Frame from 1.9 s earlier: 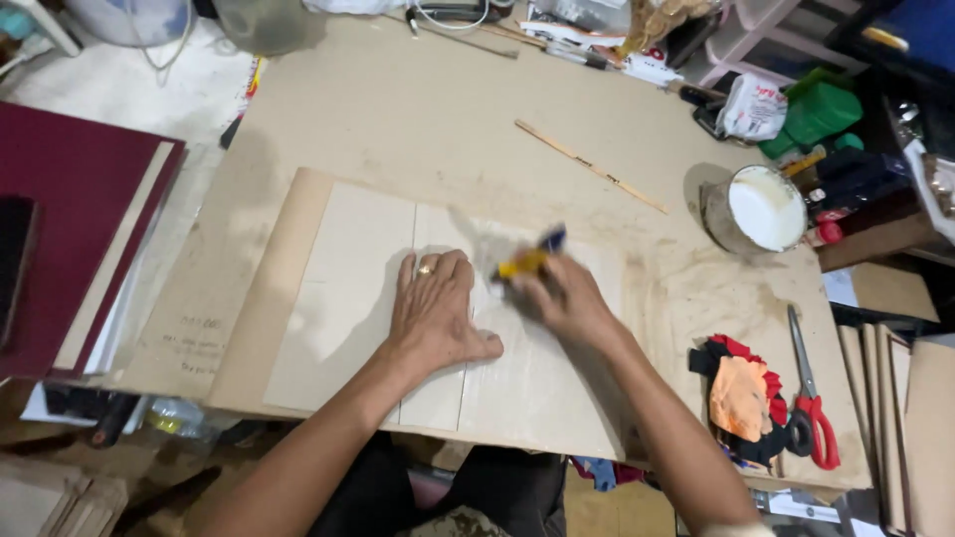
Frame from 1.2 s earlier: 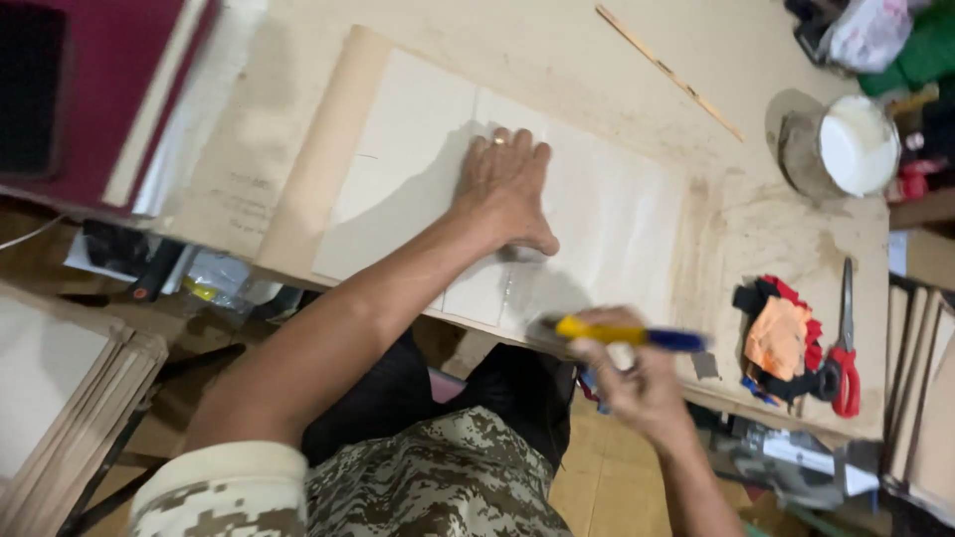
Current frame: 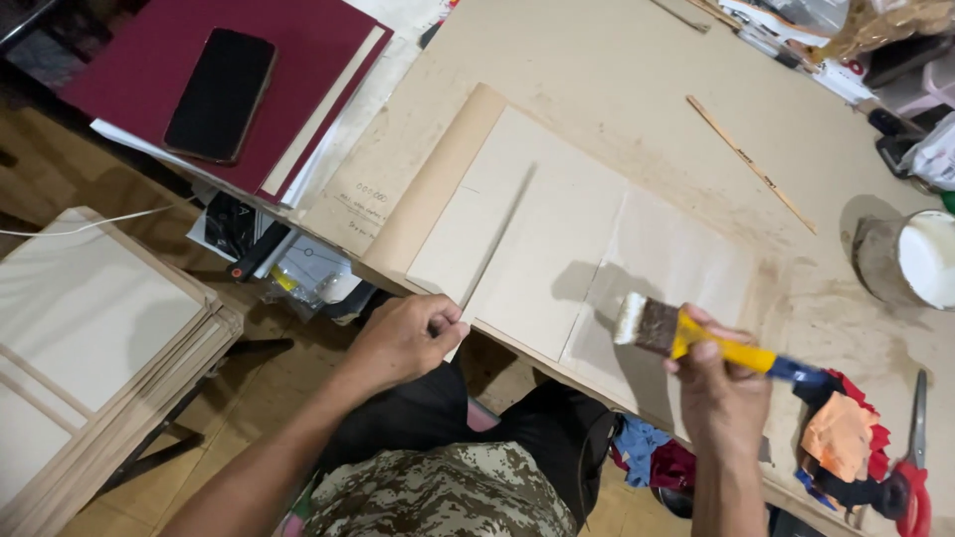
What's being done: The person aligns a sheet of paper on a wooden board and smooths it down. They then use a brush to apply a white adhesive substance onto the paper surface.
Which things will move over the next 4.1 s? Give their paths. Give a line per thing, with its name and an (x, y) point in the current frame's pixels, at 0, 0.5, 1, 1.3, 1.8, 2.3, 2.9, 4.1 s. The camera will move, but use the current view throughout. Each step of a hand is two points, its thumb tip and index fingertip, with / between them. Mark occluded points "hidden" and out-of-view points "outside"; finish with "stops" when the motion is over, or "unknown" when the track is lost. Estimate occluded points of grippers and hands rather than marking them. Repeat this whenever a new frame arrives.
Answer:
paintbrush with yellow and blue handle: (713, 343) (634, 288) (607, 262) (557, 196) (529, 269) (737, 181) (727, 313) (592, 217)
narrow cardboard strip: (486, 254) (510, 276) (512, 269) (513, 264) (512, 266) (468, 261) (540, 270) (541, 260)
left hand: (466, 328)/(460, 334) (466, 342)/(472, 351) (470, 333)/(471, 360) (467, 332)/(463, 371) (462, 338)/(463, 365) (380, 290)/(393, 271) (595, 171)/(572, 189) (524, 324)/(508, 308)
right hand: (699, 340)/(701, 336) (618, 289)/(621, 275) (572, 273)/(577, 260) (545, 207)/(541, 208) (534, 253)/(527, 267) (730, 174)/(734, 167) (733, 312)/(717, 308) (588, 218)/(579, 229)

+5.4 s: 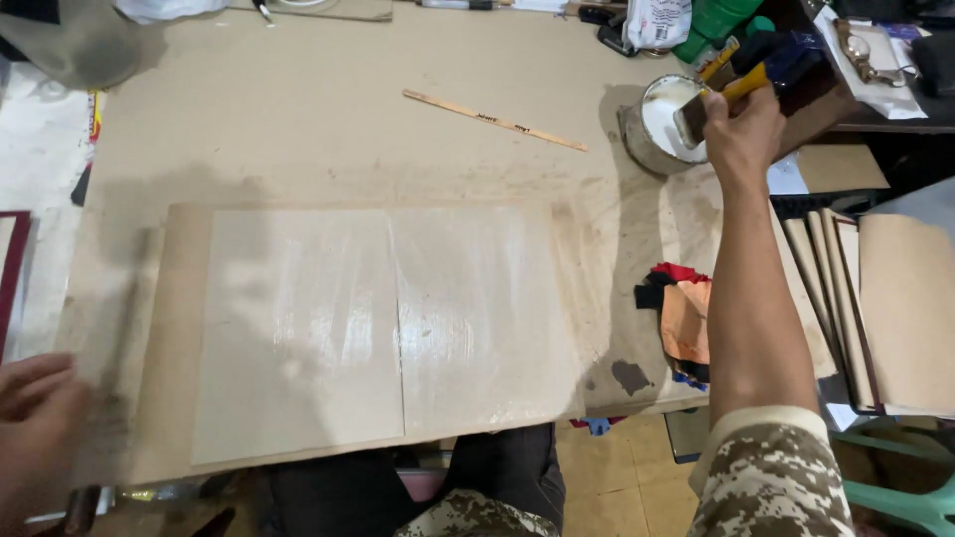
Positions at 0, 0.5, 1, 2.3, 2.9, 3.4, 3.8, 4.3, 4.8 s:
paintbrush with yellow and blue handle: (743, 87) (765, 84) (767, 114) (150, 390) (288, 270) (260, 262) (322, 334) (339, 316) (381, 233)
narrow cardboard strip: (127, 336) (97, 334) (57, 332) stops
right hand: (712, 90)/(735, 95) (735, 86)/(759, 94) (730, 122)/(744, 120) (133, 389)/(195, 407) (284, 278)/(285, 282) (254, 275)/(256, 285) (304, 344)/(304, 335) (326, 333)/(320, 328) (363, 260)/(356, 251)

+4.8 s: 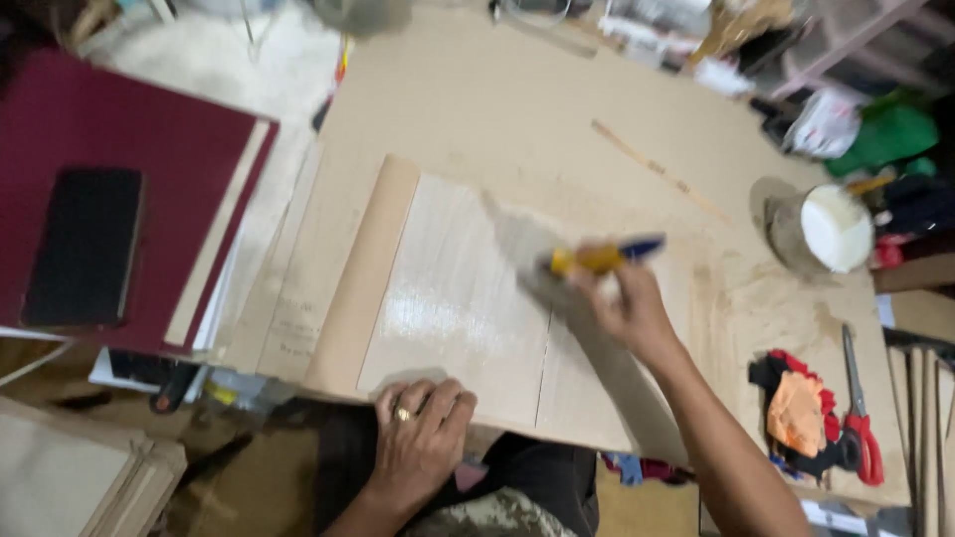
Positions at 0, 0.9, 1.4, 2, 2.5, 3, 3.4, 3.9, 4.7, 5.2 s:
paintbrush with yellow and blue handle: (597, 258) (568, 196) (546, 445) (550, 302) (521, 271) (535, 317) (552, 266) (440, 321) (433, 254) (422, 325)
left hand: (454, 399)/(468, 402) (457, 403)/(468, 400) (472, 347)/(479, 332) (456, 234)/(465, 248) (461, 234)/(475, 242) (451, 225)/(476, 245) (460, 222)/(480, 239) (465, 230)/(481, 241) (456, 225)/(484, 241) (457, 231)/(483, 239)
right hand: (573, 277)/(562, 265) (551, 218)/(549, 206) (525, 436)/(522, 421) (533, 322)/(529, 308) (515, 284)/(515, 278) (526, 324)/(521, 323) (531, 282)/(534, 277) (443, 322)/(447, 336) (415, 285)/(427, 290) (412, 333)/(425, 334)

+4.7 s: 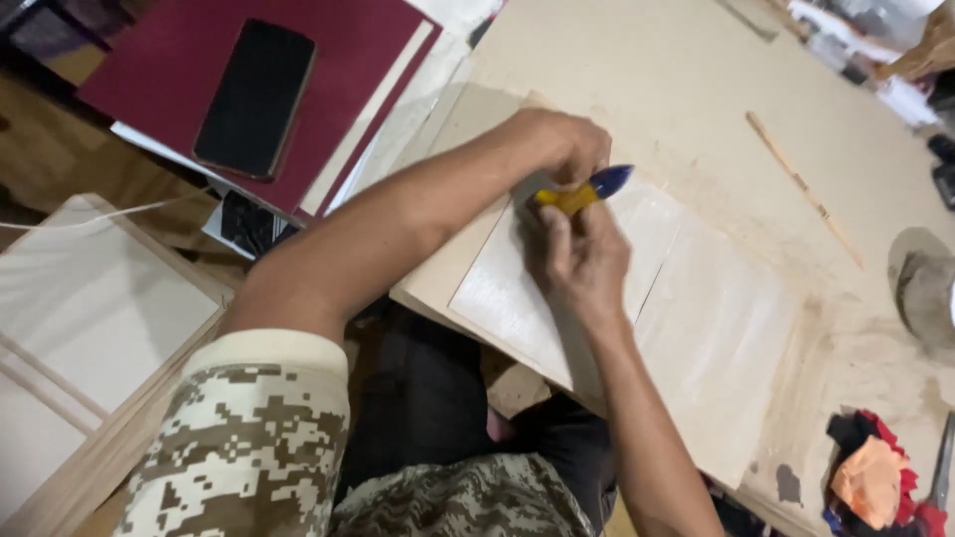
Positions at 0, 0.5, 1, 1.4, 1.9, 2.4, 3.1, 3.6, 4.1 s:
paintbrush with yellow and blue handle: (576, 195) (545, 262) (545, 361) (632, 409) (714, 222) (953, 371) outside stops
left hand: (573, 183)/(595, 206) (570, 189)/(593, 205) (566, 181)/(583, 209) (557, 229)/(564, 214) (555, 256)/(596, 201) (557, 263)/(588, 196) (599, 334)/(639, 267) (589, 335)/(634, 267) (599, 336)/(637, 286)
right hand: (534, 225)/(541, 234) (521, 270)/(529, 276) (541, 362)/(534, 353) (605, 415)/(593, 402) (667, 233)/(679, 229) (947, 354)/(917, 353) (829, 390)/(813, 367) (809, 380)/(805, 365) (813, 380)/(797, 366)

